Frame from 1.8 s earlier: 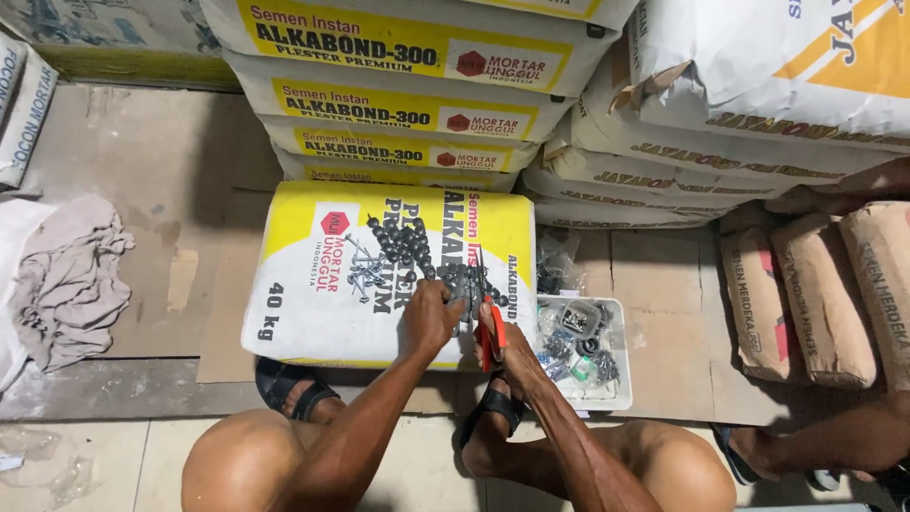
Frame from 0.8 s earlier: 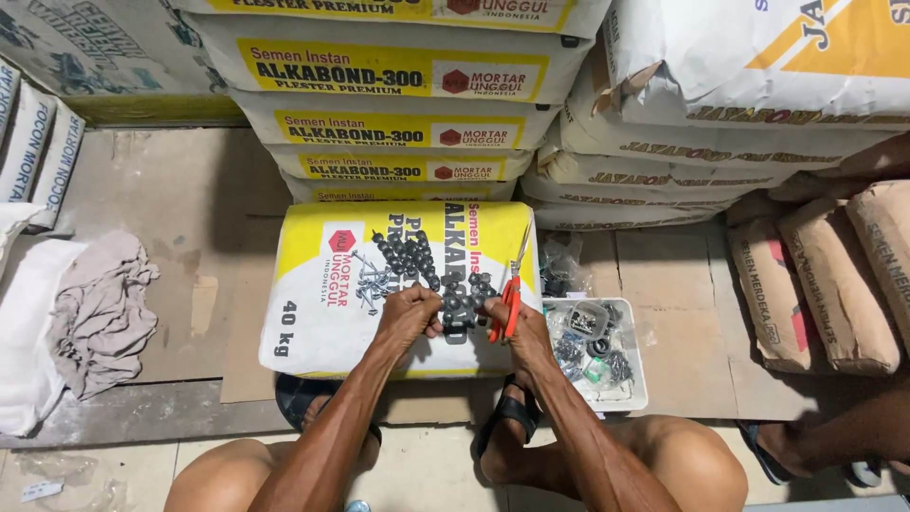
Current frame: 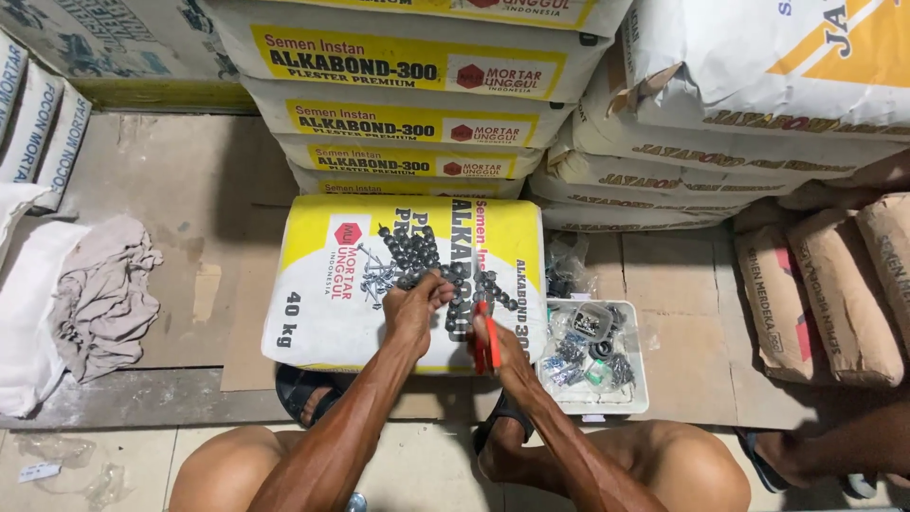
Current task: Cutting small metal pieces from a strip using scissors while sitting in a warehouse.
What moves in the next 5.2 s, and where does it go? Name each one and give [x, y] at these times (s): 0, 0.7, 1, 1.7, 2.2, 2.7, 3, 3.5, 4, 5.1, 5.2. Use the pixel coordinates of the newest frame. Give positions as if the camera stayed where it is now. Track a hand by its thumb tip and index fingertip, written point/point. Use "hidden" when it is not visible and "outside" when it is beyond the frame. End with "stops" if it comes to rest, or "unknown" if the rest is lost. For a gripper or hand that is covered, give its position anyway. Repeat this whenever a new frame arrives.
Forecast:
orange-handled scissors: [481, 313] [469, 324] [469, 323] [466, 324] [468, 321] [466, 324] [463, 323] [480, 323] [480, 330] [459, 324] [459, 324]
right hand: [474, 317]/[468, 342] [459, 328]/[458, 356] [458, 325]/[459, 357] [455, 328]/[454, 356] [458, 327]/[458, 357] [455, 328]/[457, 357] [450, 330]/[458, 359] [473, 318]/[467, 360] [467, 330]/[464, 371] [445, 329]/[444, 363] [446, 327]/[445, 361]

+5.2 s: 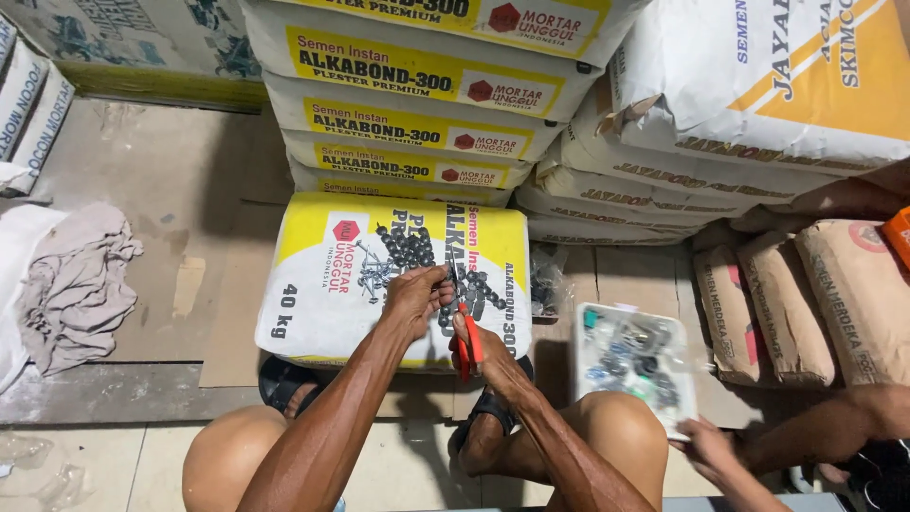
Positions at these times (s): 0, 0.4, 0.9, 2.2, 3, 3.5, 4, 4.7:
left hand: [446, 270]/[445, 271] [447, 271]/[446, 274] [437, 274]/[437, 278] [436, 273]/[435, 272] [438, 276]/[436, 272] [436, 278]/[433, 273] [434, 279]/[430, 276] [424, 279]/[422, 273]

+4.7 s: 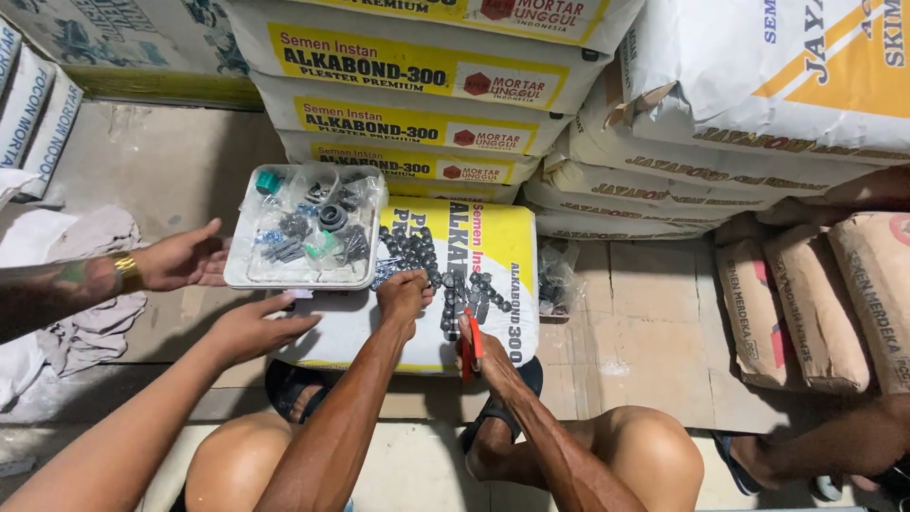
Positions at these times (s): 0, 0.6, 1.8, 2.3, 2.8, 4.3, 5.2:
orange-handled scissors: [468, 317] [514, 306] [490, 309] [501, 283] [502, 277] [461, 317] [454, 319]
strip of small black round pieces: [449, 303] [469, 293] hidden hidden hidden hidden hidden
strip of small black round pieces: hidden hidden [429, 280] [446, 290] [440, 292] [448, 303] [443, 299]
left hand: [424, 282]/[422, 275] [468, 311]/[458, 306] [430, 294]/[427, 288] [425, 282]/[418, 282] [454, 295]/[448, 296] [441, 286]/[438, 294] [442, 280]/[429, 287]
right hand: [460, 316]/[455, 353] [508, 303]/[495, 332] [484, 305]/[475, 337] [469, 302]/[473, 306] [470, 296]/[477, 296] [449, 321]/[451, 352] [440, 322]/[444, 356]

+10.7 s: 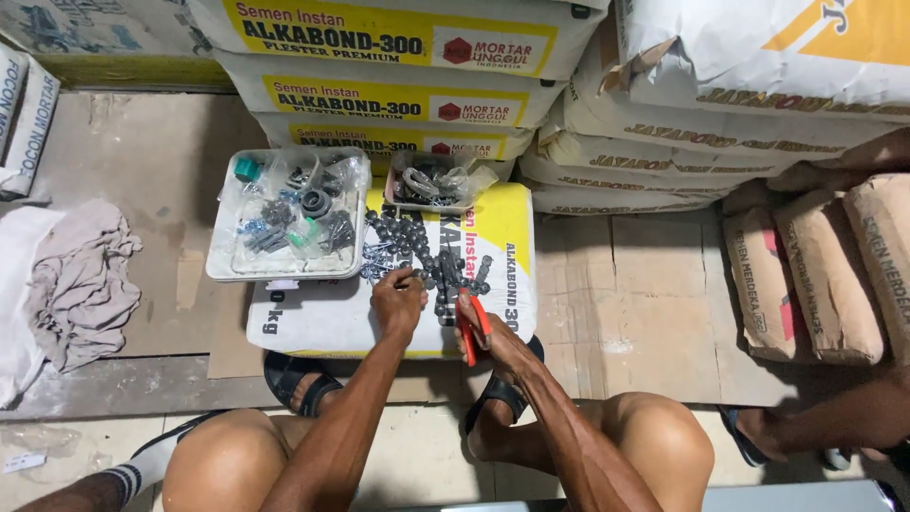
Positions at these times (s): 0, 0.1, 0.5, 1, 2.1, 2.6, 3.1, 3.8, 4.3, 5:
orange-handled scissors: [465, 302] [471, 299] [477, 296] [482, 293] [505, 262] [507, 273] [454, 308] stops
strip of small black round pieces: hidden hidden hidden [423, 273] [428, 291] [440, 287] [432, 272] [434, 279] [438, 280] [428, 283]
left hand: [419, 284]/[413, 272] [423, 286]/[415, 284] [446, 309]/[441, 309] [427, 297]/[425, 295] [431, 307]/[424, 298] [455, 285]/[443, 297] [423, 258]/[417, 270] [436, 267]/[429, 277] [434, 269]/[426, 280] [426, 267]/[422, 266]
right hand: [456, 294]/[453, 334] [461, 288]/[457, 330] [472, 292]/[464, 331] [477, 287]/[467, 326] [470, 276]/[475, 278] [470, 288]/[479, 289] [441, 314]/[445, 342] [439, 315]/[442, 341] [436, 311]/[443, 343] [436, 314]/[436, 337]

